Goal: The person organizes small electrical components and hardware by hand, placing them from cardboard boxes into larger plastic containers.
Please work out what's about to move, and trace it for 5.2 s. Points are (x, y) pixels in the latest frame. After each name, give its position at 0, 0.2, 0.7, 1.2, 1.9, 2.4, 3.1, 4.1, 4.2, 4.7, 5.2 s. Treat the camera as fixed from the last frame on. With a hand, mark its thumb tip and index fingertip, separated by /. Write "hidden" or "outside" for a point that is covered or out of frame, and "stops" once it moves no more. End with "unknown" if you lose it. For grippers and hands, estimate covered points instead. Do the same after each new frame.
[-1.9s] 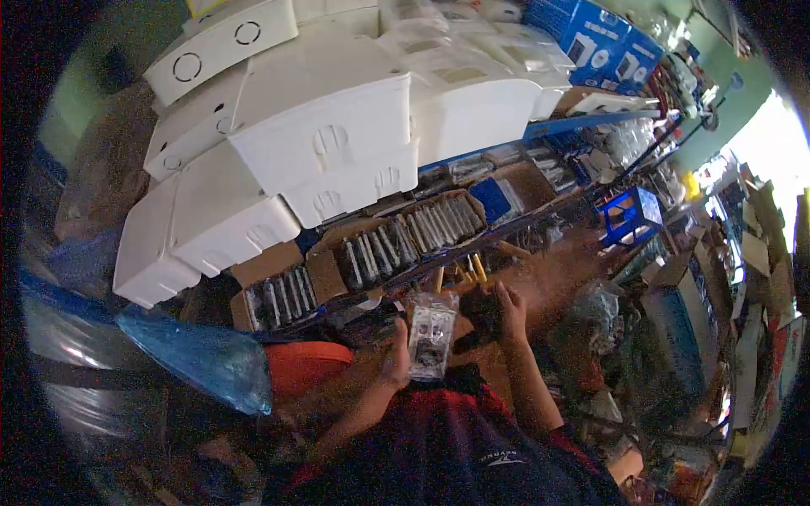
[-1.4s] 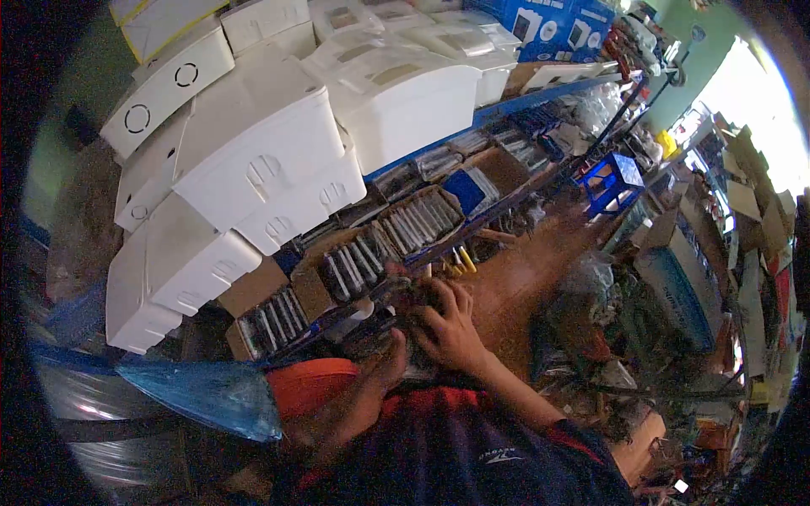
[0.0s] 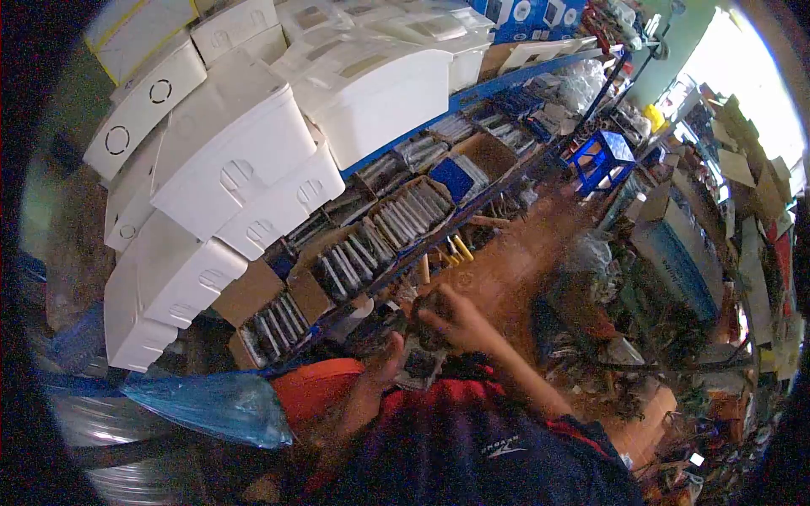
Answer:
white socket plate in clear plastic bag: (421, 358) (420, 360) (422, 365) (428, 356) (416, 329) (386, 293) (378, 282) (425, 281) (444, 280) (475, 278) (524, 269)
dark cleaning rag: (430, 312) (462, 289) (447, 319) (498, 299) (498, 250) (421, 314) (433, 295) (466, 275) (471, 273) (504, 254) (532, 228)
left hand: (385, 341)/(408, 344) (384, 349)/(407, 351) (388, 359)/(409, 364) (404, 342)/(429, 347) (386, 313)/(420, 308) (360, 295)/(391, 273) (347, 289)/(368, 266) (400, 275)/(421, 267) (427, 275)/(440, 272) (455, 260)/(447, 262) (517, 251)/(511, 252)
right hand: (426, 314)/(429, 296) (456, 283)/(464, 269) (435, 322)/(438, 304) (498, 271)/(497, 267) (501, 230)/(499, 221) (418, 336)/(425, 300) (431, 305)/(444, 270) (472, 277)/(475, 259) (469, 277)/(472, 258) (510, 273)/(511, 243) (532, 244)/(533, 224)

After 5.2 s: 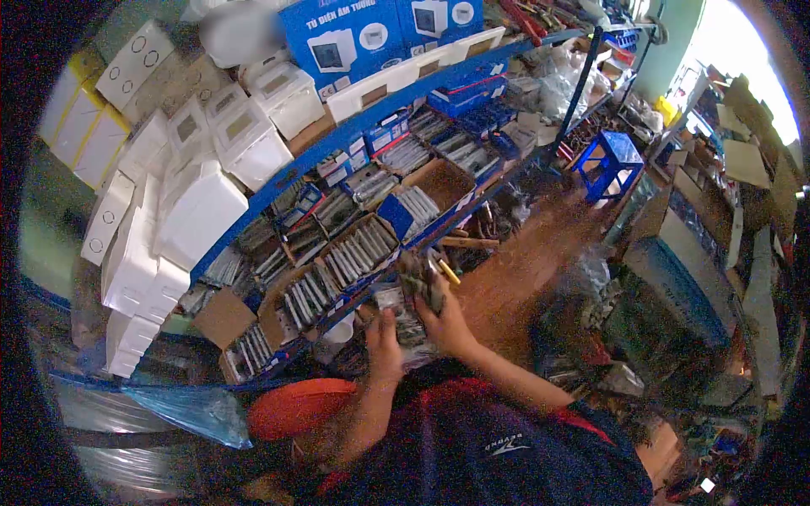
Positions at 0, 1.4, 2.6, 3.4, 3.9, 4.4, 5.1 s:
white socket plate in clear plastic bag: (405, 326) (424, 318) (452, 323) (466, 351) (453, 358) (459, 365) (447, 349)
dark cleaning rag: (421, 281) (462, 303) (508, 255) (503, 279) (473, 348) (483, 332) (464, 329)
left hand: (388, 310)/(398, 306) (419, 318)/(407, 304) (454, 337)/(443, 312) (463, 351)/(453, 326) (431, 335)/(427, 334) (439, 329)/(440, 326) (415, 316)/(416, 316)
right hand: (419, 299)/(425, 276) (469, 315)/(476, 281) (509, 270)/(520, 243) (506, 270)/(508, 261) (473, 358)/(475, 331) (478, 339)/(478, 326) (461, 341)/(457, 327)

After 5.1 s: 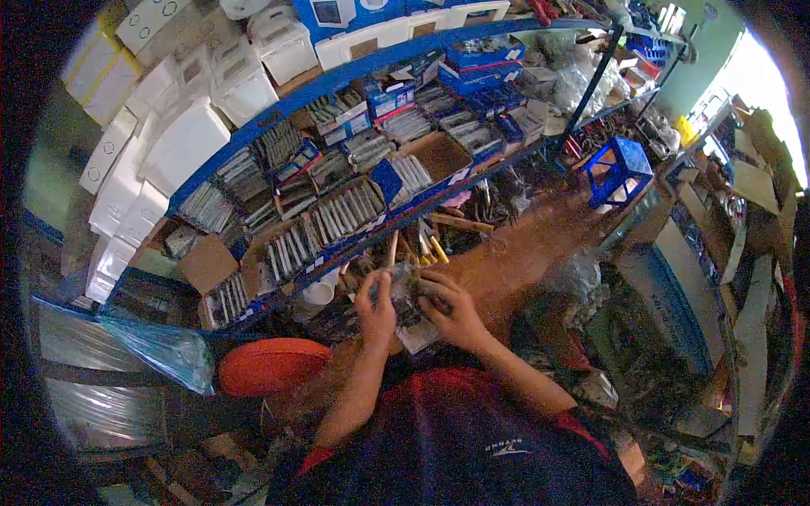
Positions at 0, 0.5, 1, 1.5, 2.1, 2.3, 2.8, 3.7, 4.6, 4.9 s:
white socket plate in clear plastic bag: (409, 314) (372, 275) (397, 285) (365, 304) (369, 281) (351, 281) (285, 264) hidden hidden hidden
dark cleaning rag: (427, 293) (458, 303) (435, 260) (463, 276) (389, 311) (371, 308) (303, 282) hidden hidden hidden
left hand: (380, 274)/(383, 275) (322, 263)/(321, 263) (363, 286)/(367, 277) (330, 311)/(321, 304) (302, 300)/(308, 299) (270, 286)/(263, 280) (257, 291)/(240, 280) (287, 292)/(279, 283) (266, 307)/(247, 296) (261, 312)/(240, 306)
right hand: (422, 306)/(420, 290) (450, 300)/(449, 283) (426, 264)/(434, 245) (454, 268)/(450, 268) (380, 294)/(382, 285) (365, 290)/(364, 285) (291, 266)/(299, 258) (301, 260)/(306, 254) (274, 259)/(277, 250) (272, 262)/(273, 252)

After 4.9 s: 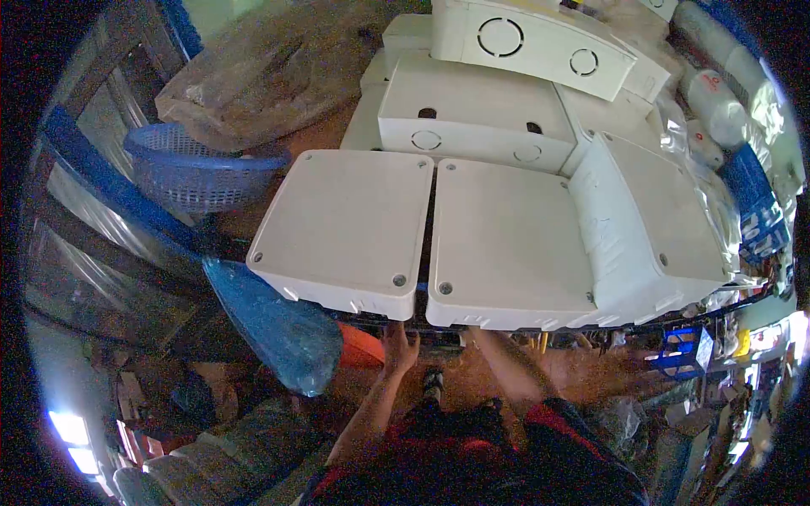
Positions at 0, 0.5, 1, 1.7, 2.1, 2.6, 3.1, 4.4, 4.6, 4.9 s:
dark cleaning rag: hidden (447, 323) (448, 350) (505, 378) (469, 341) hidden hidden (463, 341) (478, 353) (483, 369)
socket plate in clear plastic bag: hidden hidden hidden hidden hidden hidden hidden (464, 315) (475, 318) (491, 331)
left hand: (417, 333)/(398, 314) (417, 342)/(411, 317) (440, 309)/(428, 292) (434, 289)/(429, 270) (434, 298)/(428, 280) (428, 297)/(421, 277) (434, 300)/(424, 281) (448, 309)/(445, 305) (394, 304)/(391, 298) (451, 332)/(447, 319)
right hand: (456, 288)/(461, 277) (440, 314)/(441, 298) (447, 362)/(450, 339) (501, 381)/(502, 369) (466, 339)/(469, 331) (455, 311)/(469, 299) (461, 315)/(470, 303) (454, 334)/(462, 326) (475, 340)/(479, 331) (481, 355)/(483, 346)

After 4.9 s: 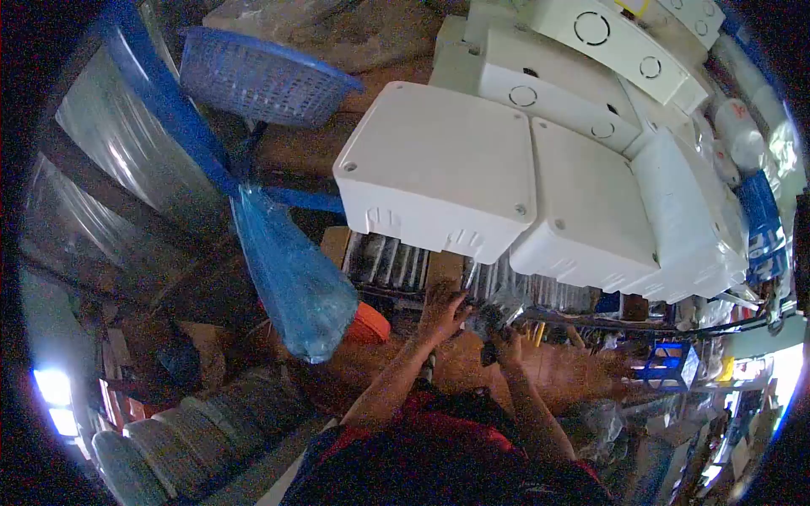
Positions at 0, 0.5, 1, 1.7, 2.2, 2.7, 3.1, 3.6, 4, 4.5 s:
dark cleaning rag: (490, 350) (489, 362) (491, 369) (483, 362) (477, 364) (477, 369) (479, 369) (433, 288) (359, 272) (360, 278)
socket plate in clear plastic bag: (501, 312) (497, 327) (501, 332) (488, 330) (477, 333) (476, 336) (477, 336) hidden hidden hidden
white socket plate in clear plastic bag: (368, 259) (368, 259) (368, 259) (368, 265) (362, 263) (356, 262) (350, 260) (412, 349) (371, 378) (376, 365)
left hand: (466, 307)/(463, 295) (376, 276)/(368, 266) (367, 271)/(361, 261) (378, 279)/(370, 262) (368, 265)/(358, 250) (368, 243)/(351, 232) (385, 248)/(365, 240) (395, 372)/(385, 360) (359, 397)/(341, 387) (364, 381)/(358, 375)
right hand: (490, 336)/(492, 326) (487, 343)/(491, 341) (487, 352)/(489, 349) (476, 346)/(481, 348) (467, 349)/(470, 348) (466, 360)/(475, 353) (467, 361)/(475, 348) (420, 281)/(429, 260) (356, 266)/(367, 251) (355, 287)/(361, 278)

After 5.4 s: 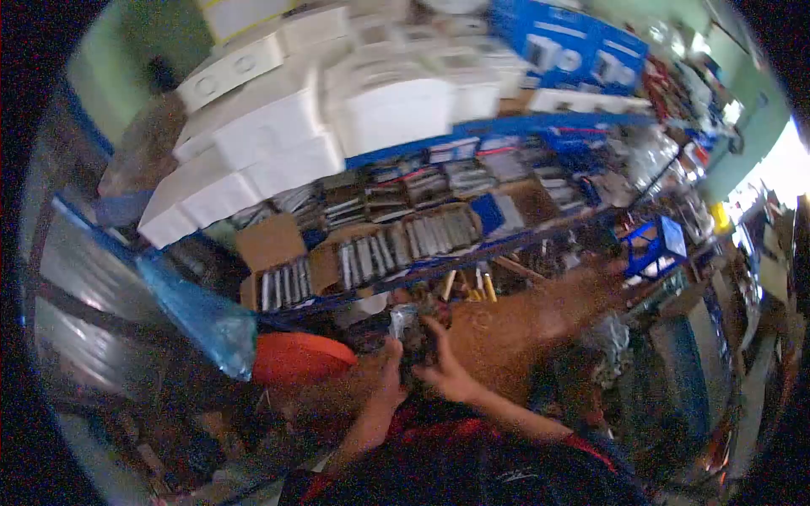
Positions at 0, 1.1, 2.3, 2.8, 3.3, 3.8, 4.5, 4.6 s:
dark cleaning rag: (421, 347) (563, 319) (499, 286) (479, 325) (533, 304) (480, 324) (522, 320) (531, 322)
white socket plate in clear plastic bag: (404, 331) (488, 369) (455, 326) (459, 360) (459, 355) (467, 367) (466, 350) (466, 337)
left hand: (395, 342)/(402, 333) (471, 361)/(482, 352) (440, 316)/(450, 311) (458, 346)/(456, 336) (445, 353)/(443, 351) (473, 360)/(475, 351) (442, 341)/(475, 341) (437, 322)/(469, 326)
right hand: (421, 362)/(429, 319) (577, 287)/(567, 292) (491, 282)/(503, 277) (471, 323)/(480, 305) (523, 294)/(534, 283) (468, 326)/(479, 311) (524, 311)/(529, 307) (534, 311)/(535, 307)

